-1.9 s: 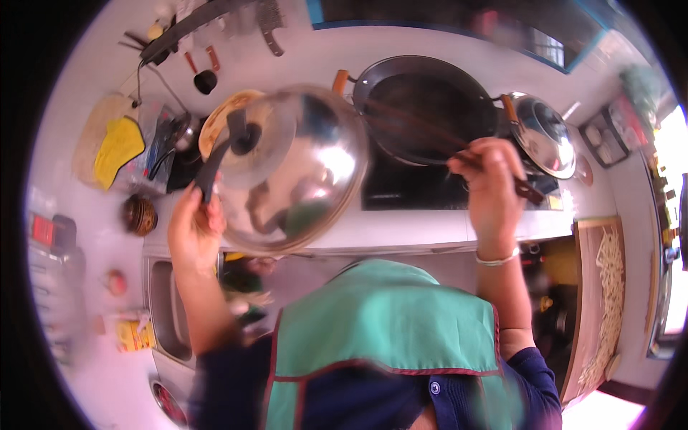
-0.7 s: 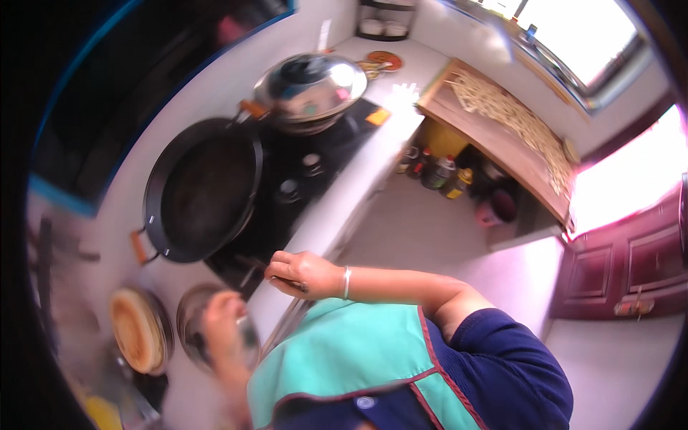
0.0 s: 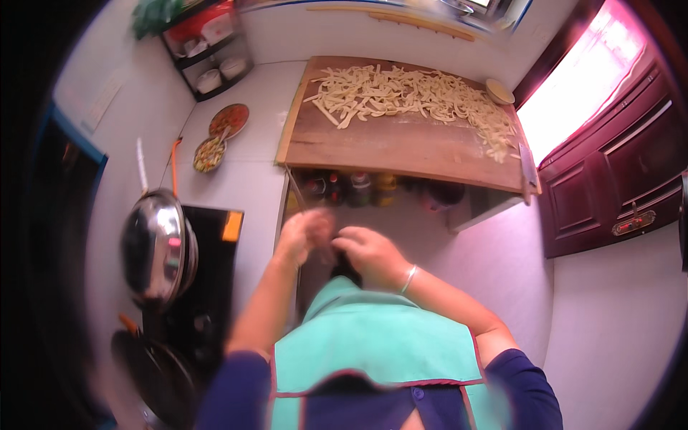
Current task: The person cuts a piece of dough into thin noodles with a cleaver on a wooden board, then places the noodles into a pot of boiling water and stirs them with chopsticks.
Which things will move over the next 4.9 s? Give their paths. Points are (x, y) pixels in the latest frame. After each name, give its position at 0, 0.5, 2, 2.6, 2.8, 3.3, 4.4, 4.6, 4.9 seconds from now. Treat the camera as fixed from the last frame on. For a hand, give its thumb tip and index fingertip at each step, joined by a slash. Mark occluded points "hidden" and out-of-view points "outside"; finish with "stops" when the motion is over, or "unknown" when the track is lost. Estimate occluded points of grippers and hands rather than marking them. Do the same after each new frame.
pair of dark chopsticks: (301, 202) (308, 156) hidden (301, 140) stops
bunch of flat noodles: (484, 120) (484, 120) (485, 121) (471, 84) (450, 59) (130, 188) (128, 409) (129, 412) (149, 415)
left hand: (312, 210)/(321, 214) (303, 160)/(297, 149) (465, 114)/(452, 118) (470, 73)/(462, 77) (444, 43)/(441, 47) (96, 155)/(111, 153) (120, 407)/(122, 401) (114, 406)/(111, 400) (109, 410)/(100, 405)
right hand: (354, 255)/(342, 243) (388, 150)/(388, 142) (509, 122)/(511, 125) (478, 74)/(467, 74) (455, 44)/(442, 46) (111, 136)/(106, 155) (111, 387)/(110, 380) (108, 390)/(104, 379) unknown

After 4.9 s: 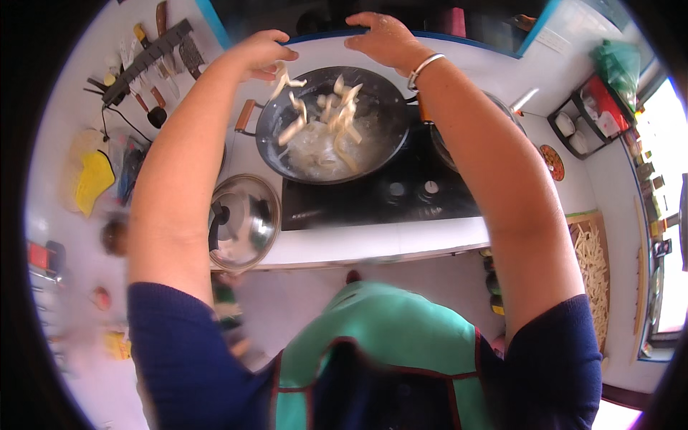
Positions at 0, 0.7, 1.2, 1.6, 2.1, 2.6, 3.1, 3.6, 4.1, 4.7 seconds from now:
bunch of flat noodles: (592, 279) (592, 279) (596, 308) (585, 297) (584, 302) (584, 302) (583, 298) (595, 297) (632, 279) (650, 176)
left hand: (293, 53)/(284, 38) (561, 301)/(562, 294) (573, 247)/(568, 233) (571, 241)/(565, 233) (571, 257)/(565, 251) (565, 258)/(562, 255) (579, 273)/(571, 265) (608, 292)/(603, 287) (649, 277)/(646, 275) (660, 168)/(654, 164)
right hand: (345, 38)/(351, 19) (556, 355)/(557, 355) (576, 333)/(574, 336) (588, 354)/(584, 360) (590, 347)/(593, 350) (591, 352)/(595, 354) (587, 339)/(586, 344) (611, 301)/(606, 295) (650, 281)/(646, 273) (664, 172)/(655, 162)

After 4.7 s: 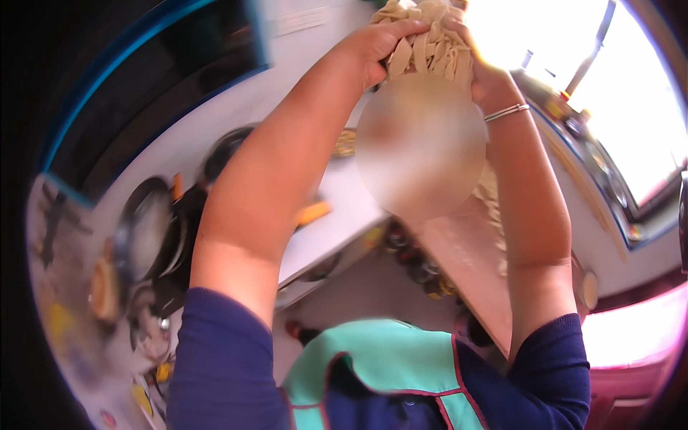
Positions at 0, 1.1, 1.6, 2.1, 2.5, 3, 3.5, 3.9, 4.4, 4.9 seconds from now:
bunch of flat noodles: (428, 48) (105, 225) (116, 229) hidden hidden hidden hidden hidden hidden hidden
bunch of flat noodles: (502, 197) (502, 197) (502, 197) (502, 197) (502, 197) (502, 197) (502, 197) (510, 212) (515, 213) (496, 221)
single flat noodle strip: hidden hidden hidden (351, 188) (360, 204) (481, 232) (481, 232) (481, 232) (481, 232) hidden
left hand: (430, 23)/(433, 29) (109, 217)/(112, 209) (110, 223)/(109, 209) (167, 201)/(171, 179) (351, 217)/(352, 218) (451, 213)/(443, 202) (460, 185)/(455, 177) (502, 198)/(492, 186) (499, 195)/(489, 187) (494, 224)/(482, 212)
right hand: (450, 21)/(426, 26) (137, 197)/(128, 190) (125, 184)/(123, 175) (361, 154)/(362, 150) (368, 210)/(369, 207) (492, 276)/(510, 275) (557, 260)/(559, 264) (529, 217)/(532, 220) (536, 226)/(537, 231) (495, 226)/(498, 229)

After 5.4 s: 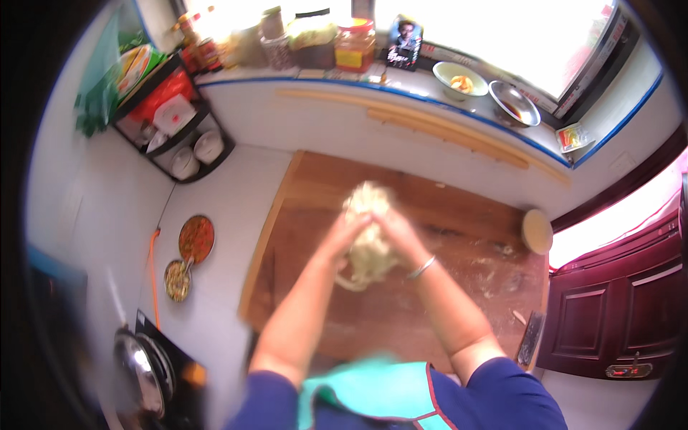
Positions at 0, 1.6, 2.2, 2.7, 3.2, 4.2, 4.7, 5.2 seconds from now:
bunch of flat noodles: (368, 231) outside outside outside outside stops
small handful of noodle scraps: hidden hidden hidden hidden outside (405, 253) (401, 248) (393, 261)

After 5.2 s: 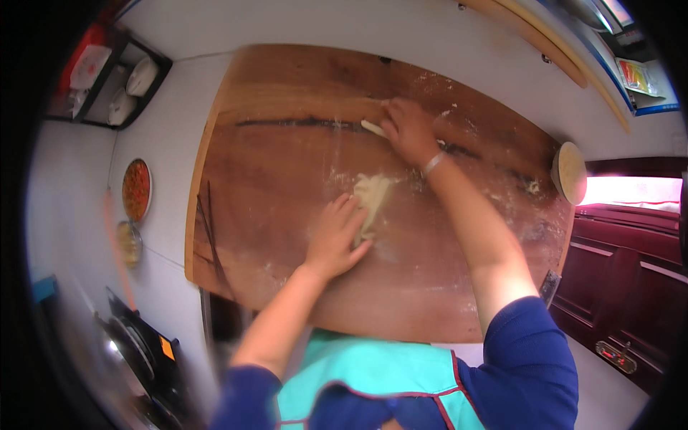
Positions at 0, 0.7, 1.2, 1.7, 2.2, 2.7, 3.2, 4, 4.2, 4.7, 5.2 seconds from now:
pair of dark chopsticks: (211, 234) (211, 234) (211, 234) (211, 234) (220, 236) (230, 237) (153, 291) (115, 369) (115, 383) (113, 390) (112, 389)
small handful of noodle scraps: (369, 202) (326, 300) (340, 389) hidden hidden hidden hidden hidden hidden hidden hidden
left hand: (367, 241)/(366, 208) (320, 255)/(322, 235) (345, 302)/(351, 280) outside/(126, 429) (143, 428)/(134, 423) (138, 384)/(128, 371) (136, 393)/(127, 380) outside outside (118, 398)/(118, 396) (115, 381)/(116, 379)
right hand: (392, 119)/(394, 103) (330, 258)/(331, 236) (368, 290)/(360, 272) outside/(124, 429) (134, 429)/(131, 429) (247, 276)/(232, 268) (142, 317)/(137, 314) (110, 388)/(111, 385) (117, 405)/(117, 402) (110, 414)/(111, 410) (107, 411)/(106, 407)

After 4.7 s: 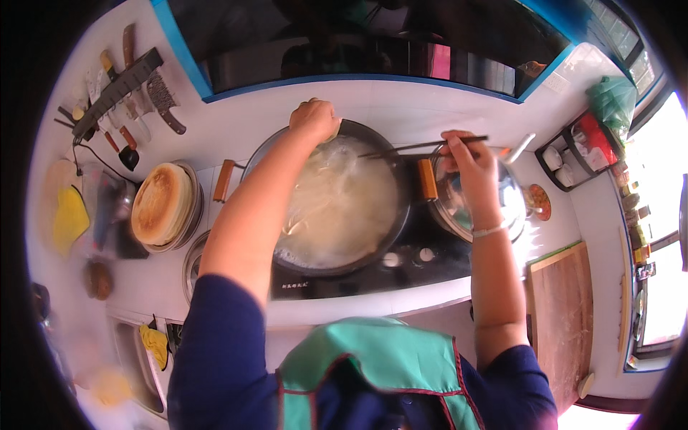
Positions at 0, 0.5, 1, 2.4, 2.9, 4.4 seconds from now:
pair of dark chopsticks: (425, 145) (459, 159) (408, 166) (359, 196) (336, 199) (411, 168)
bunch of flat noodles: (333, 204) (333, 204) (333, 204) (315, 190) (310, 207) (313, 205)
left hand: (335, 117)/(326, 115) (340, 115)/(332, 115) (281, 179)/(280, 178) (274, 226)/(275, 220) (257, 228)/(260, 223) (259, 235)/(261, 229)
right hand: (455, 138)/(445, 138) (500, 158)/(491, 154) (431, 151)/(423, 154) (363, 190)/(356, 191) (339, 209)/(337, 203) (419, 145)/(407, 151)

